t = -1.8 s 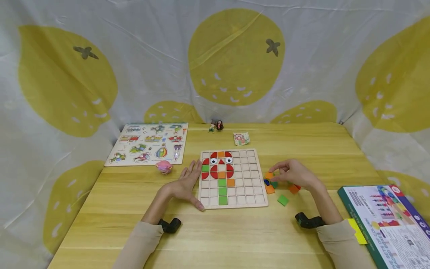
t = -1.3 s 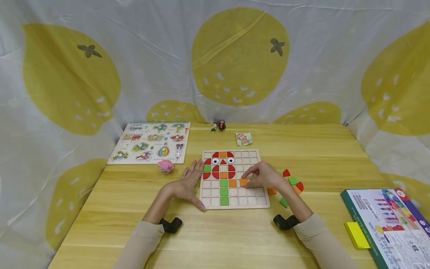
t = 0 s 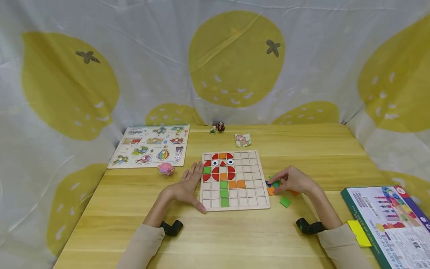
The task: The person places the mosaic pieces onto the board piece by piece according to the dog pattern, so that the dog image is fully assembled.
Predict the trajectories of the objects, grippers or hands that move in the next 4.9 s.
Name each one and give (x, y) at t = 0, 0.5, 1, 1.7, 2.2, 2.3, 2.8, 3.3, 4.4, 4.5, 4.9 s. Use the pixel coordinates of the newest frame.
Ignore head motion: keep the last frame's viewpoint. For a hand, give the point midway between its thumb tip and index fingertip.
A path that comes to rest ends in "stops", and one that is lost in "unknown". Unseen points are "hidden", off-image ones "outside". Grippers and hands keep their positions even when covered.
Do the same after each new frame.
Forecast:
orange square tile: (271, 191) (272, 191) (273, 185) (235, 194) stops
orange square tile: (295, 193) (295, 193) (295, 193) (295, 193) (295, 193) (295, 193) (295, 193) (295, 193) (242, 192) stops
right hand: (268, 189) (268, 193) (269, 188) (230, 196) (229, 194) (229, 194) (245, 185) (294, 191) (241, 194) (240, 194) (258, 183)

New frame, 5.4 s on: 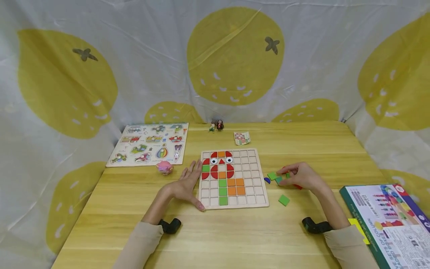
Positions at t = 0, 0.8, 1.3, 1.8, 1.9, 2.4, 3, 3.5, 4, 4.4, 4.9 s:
teal quarter-circle tile: (279, 180) (278, 180) (276, 180) (274, 182) (274, 182) (248, 181) stops
right hand: (275, 179) (276, 182) (273, 183) (270, 184) (270, 183) (244, 182) (252, 178) (274, 177) (264, 181) (269, 182) (271, 179)

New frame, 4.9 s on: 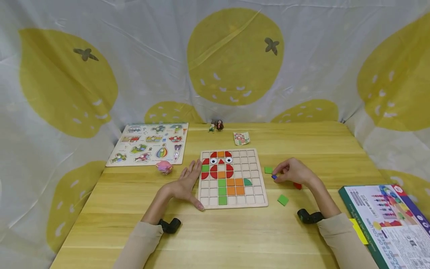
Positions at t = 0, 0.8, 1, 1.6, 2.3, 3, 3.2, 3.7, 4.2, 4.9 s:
blue quarter-circle tile: (274, 177) (273, 174) (274, 175) (274, 178) (275, 176) (259, 182) stops
green square tile: hidden hidden hidden hidden hidden hidden hidden hidden (289, 175) (257, 185)
right hand: (270, 179) (270, 176) (269, 178) (270, 178) (271, 175) (256, 183) (253, 184) (252, 182) (285, 175) (255, 186)

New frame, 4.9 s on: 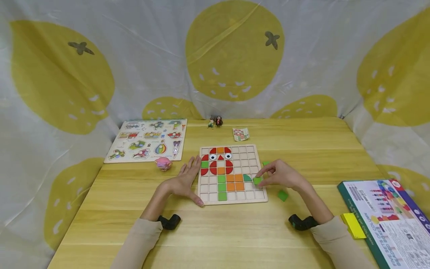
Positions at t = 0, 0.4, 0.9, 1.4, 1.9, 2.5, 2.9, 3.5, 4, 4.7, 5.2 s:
green square tile: (257, 181) (249, 186) stops
green square tile: (283, 195) (283, 195) (283, 195) (275, 186) (250, 194) stops
red quarter-circle tile: (280, 165) (280, 165) (280, 165) (280, 165) (280, 165) (280, 165) (280, 165) (277, 164) (268, 161) (235, 156) (235, 156)
right hand: (255, 182) (247, 187) (271, 189) (271, 189) (248, 196) (247, 195) (267, 167) (276, 167) (264, 163) (232, 156) (232, 157)

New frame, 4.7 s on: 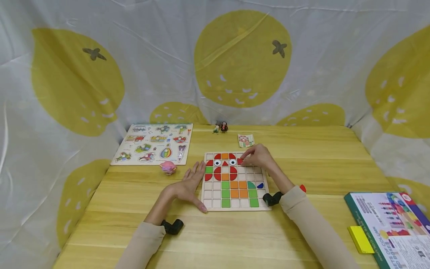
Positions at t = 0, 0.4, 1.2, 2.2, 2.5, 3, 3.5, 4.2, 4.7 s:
green square tile: hidden hidden (273, 172) (242, 169) stops
red quarter-circle tile: (303, 188) (303, 188) (303, 188) (303, 188) (303, 188) (295, 183) (284, 172) (285, 171) (243, 176)
right hand: (237, 162) (237, 163) (270, 174) (243, 168) (282, 171) (292, 182) (284, 173) (281, 173) (240, 177)

